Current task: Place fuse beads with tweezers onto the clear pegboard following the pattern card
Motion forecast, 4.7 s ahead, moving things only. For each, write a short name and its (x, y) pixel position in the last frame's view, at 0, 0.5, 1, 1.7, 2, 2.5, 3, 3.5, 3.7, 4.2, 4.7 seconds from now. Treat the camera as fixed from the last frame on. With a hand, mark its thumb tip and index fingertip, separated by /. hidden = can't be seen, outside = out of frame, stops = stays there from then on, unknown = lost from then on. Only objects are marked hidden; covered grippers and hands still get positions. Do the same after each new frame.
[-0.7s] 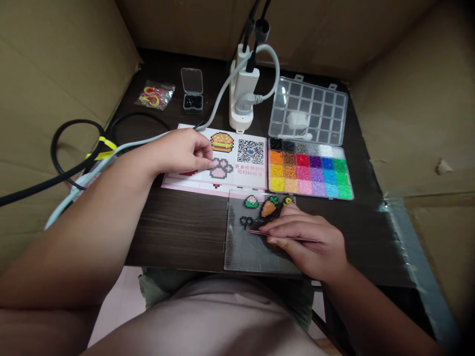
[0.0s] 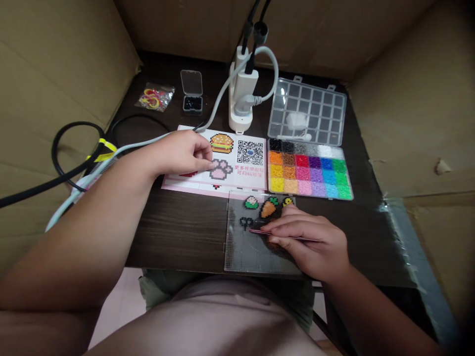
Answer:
pink tweezers: (280, 235) (312, 222) (366, 140) (364, 140) (358, 141) (364, 142) (342, 151) (343, 131) (316, 141) (310, 145) (307, 146)
right hand: (271, 237)/(268, 240) (287, 222)/(289, 224) (356, 128)/(352, 135) (373, 139)/(369, 139) (367, 141)/(363, 142) (365, 139)/(357, 139) (325, 150)/(325, 146) (321, 129)/(319, 127) (305, 134)/(306, 136) (300, 140)/(297, 143) (299, 141)/(298, 145)

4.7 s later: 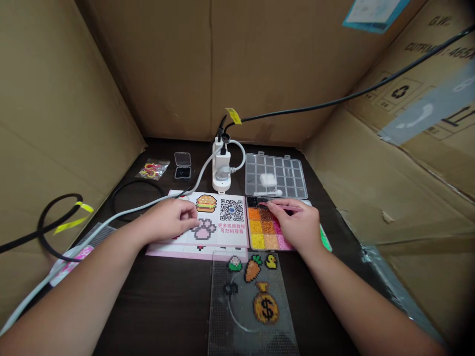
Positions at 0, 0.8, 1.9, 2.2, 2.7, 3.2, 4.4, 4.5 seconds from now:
pink tweezers: (276, 206) (290, 204) (293, 243) (294, 245) (281, 256) (290, 253) stops
right hand: (269, 202)/(269, 204) (274, 199)/(275, 200) (286, 242)/(289, 238) (287, 246)/(290, 240) (278, 256)/(281, 251) (281, 256)/(286, 250) (288, 254)/(292, 248) (286, 254)/(289, 248)

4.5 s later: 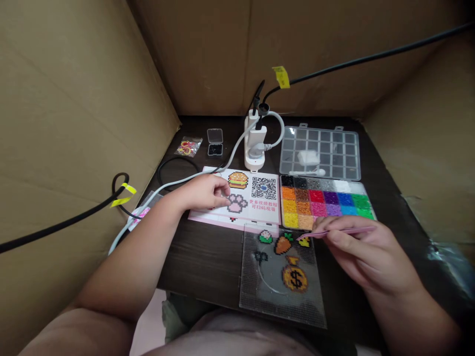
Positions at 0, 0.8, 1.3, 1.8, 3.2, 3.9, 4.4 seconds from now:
pink tweezers: (335, 233) (315, 251) (311, 260) (309, 259) (309, 258) (307, 258) (305, 263)
right hand: (327, 234)/(332, 229) (298, 250)/(300, 253) (294, 262)/(294, 263) (293, 258)/(291, 262) (293, 259)/(292, 260) (291, 259)/(289, 261) (290, 265)/(288, 268)

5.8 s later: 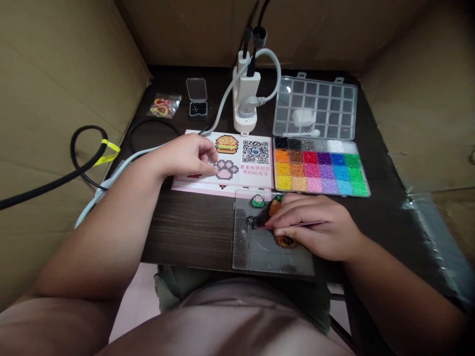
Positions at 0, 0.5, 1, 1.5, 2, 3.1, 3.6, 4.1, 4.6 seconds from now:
pink tweezers: (292, 225) (291, 225) (298, 215) (359, 172) (360, 165) (315, 135) (307, 137) (310, 135) (344, 129)
right hand: (275, 232)/(271, 233) (273, 232)/(270, 233) (280, 222)/(279, 223) (331, 165)/(333, 162) (333, 159)/(335, 157) (300, 132)/(298, 135) (289, 135)/(288, 138) (299, 129)/(301, 133) (323, 124)/(325, 130)

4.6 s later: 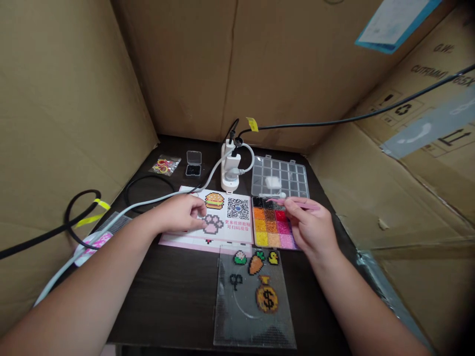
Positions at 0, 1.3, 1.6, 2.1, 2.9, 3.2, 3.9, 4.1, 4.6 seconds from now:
pink tweezers: (297, 204) (298, 210) (302, 219) (281, 311) (272, 320) (271, 317) (271, 321) (271, 321) (269, 318)
right hand: (283, 200)/(286, 202) (288, 206)/(291, 208) (289, 213)/(293, 214) (269, 305)/(264, 311) (265, 310)/(258, 317) (263, 312)/(257, 317) (261, 313)/(254, 318) (262, 311)/(253, 318) (260, 310)/(250, 316)

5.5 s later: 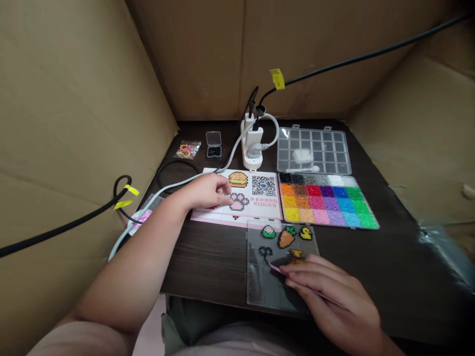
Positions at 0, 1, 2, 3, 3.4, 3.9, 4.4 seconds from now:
pink tweezers: (304, 285) (307, 284) (365, 255) (319, 177) (313, 174) (310, 176) (315, 174)
right hand: (296, 277)/(287, 281) (292, 279)/(287, 280) (331, 243)/(334, 245) (305, 174)/(305, 176) (300, 173)/(299, 174) (296, 174)/(296, 176) (300, 172)/(301, 174)

